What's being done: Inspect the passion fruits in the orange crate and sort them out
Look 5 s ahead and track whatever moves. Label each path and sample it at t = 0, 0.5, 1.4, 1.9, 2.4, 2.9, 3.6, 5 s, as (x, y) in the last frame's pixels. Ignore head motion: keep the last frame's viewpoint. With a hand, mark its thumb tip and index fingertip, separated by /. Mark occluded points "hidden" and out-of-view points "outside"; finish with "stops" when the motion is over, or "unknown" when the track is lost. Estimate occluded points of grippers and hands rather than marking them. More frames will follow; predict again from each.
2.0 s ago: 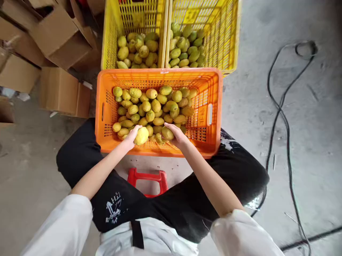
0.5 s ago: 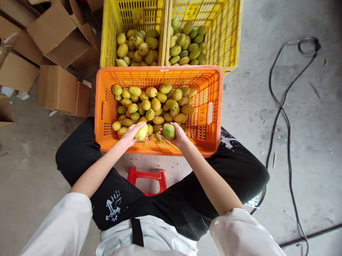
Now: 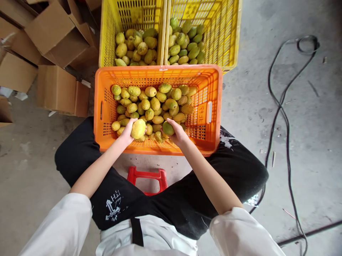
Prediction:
left hand: (137, 118)/(143, 122) (141, 118)/(140, 121) (144, 119)/(142, 122) (140, 120)/(139, 122) (137, 118)/(139, 122) (143, 123)/(138, 123) (142, 120)/(141, 124) (141, 119)/(139, 119)
right hand: (165, 117)/(169, 121) (168, 117)/(168, 123) (166, 118)/(164, 126) (158, 125)/(164, 123) (166, 119)/(165, 123) (159, 122)/(164, 123) unknown

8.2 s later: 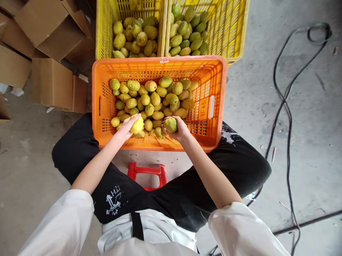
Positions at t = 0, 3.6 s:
yellow passion fruit: (137, 124) (129, 132)
green passion fruit: (170, 124) (174, 131)
left hand: (141, 114)/(139, 117) (135, 128)/(127, 126)
right hand: (171, 115)/(168, 117) (166, 131)/(175, 125)

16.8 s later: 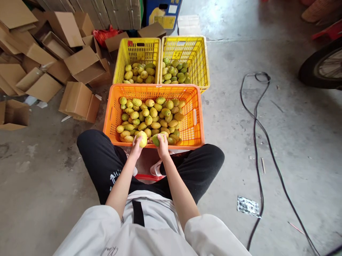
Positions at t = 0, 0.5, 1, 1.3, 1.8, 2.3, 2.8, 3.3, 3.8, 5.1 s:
left hand: (142, 135)/(142, 134) (134, 133)/(142, 133) (139, 134)/(142, 135) (136, 134)/(140, 133) (134, 134)/(141, 133) (139, 133)/(140, 133) (136, 134)/(141, 133) (134, 134)/(140, 132) (139, 135)/(141, 133) (138, 133)/(141, 134)
right hand: (157, 134)/(159, 136) (164, 132)/(160, 133) (160, 134)/(163, 135) (163, 133)/(162, 135) (164, 133)/(161, 133) (166, 134)/(163, 134) (168, 130)/(162, 133) (160, 133)/(163, 134) (161, 134)/(159, 135) (164, 133)/(164, 133)

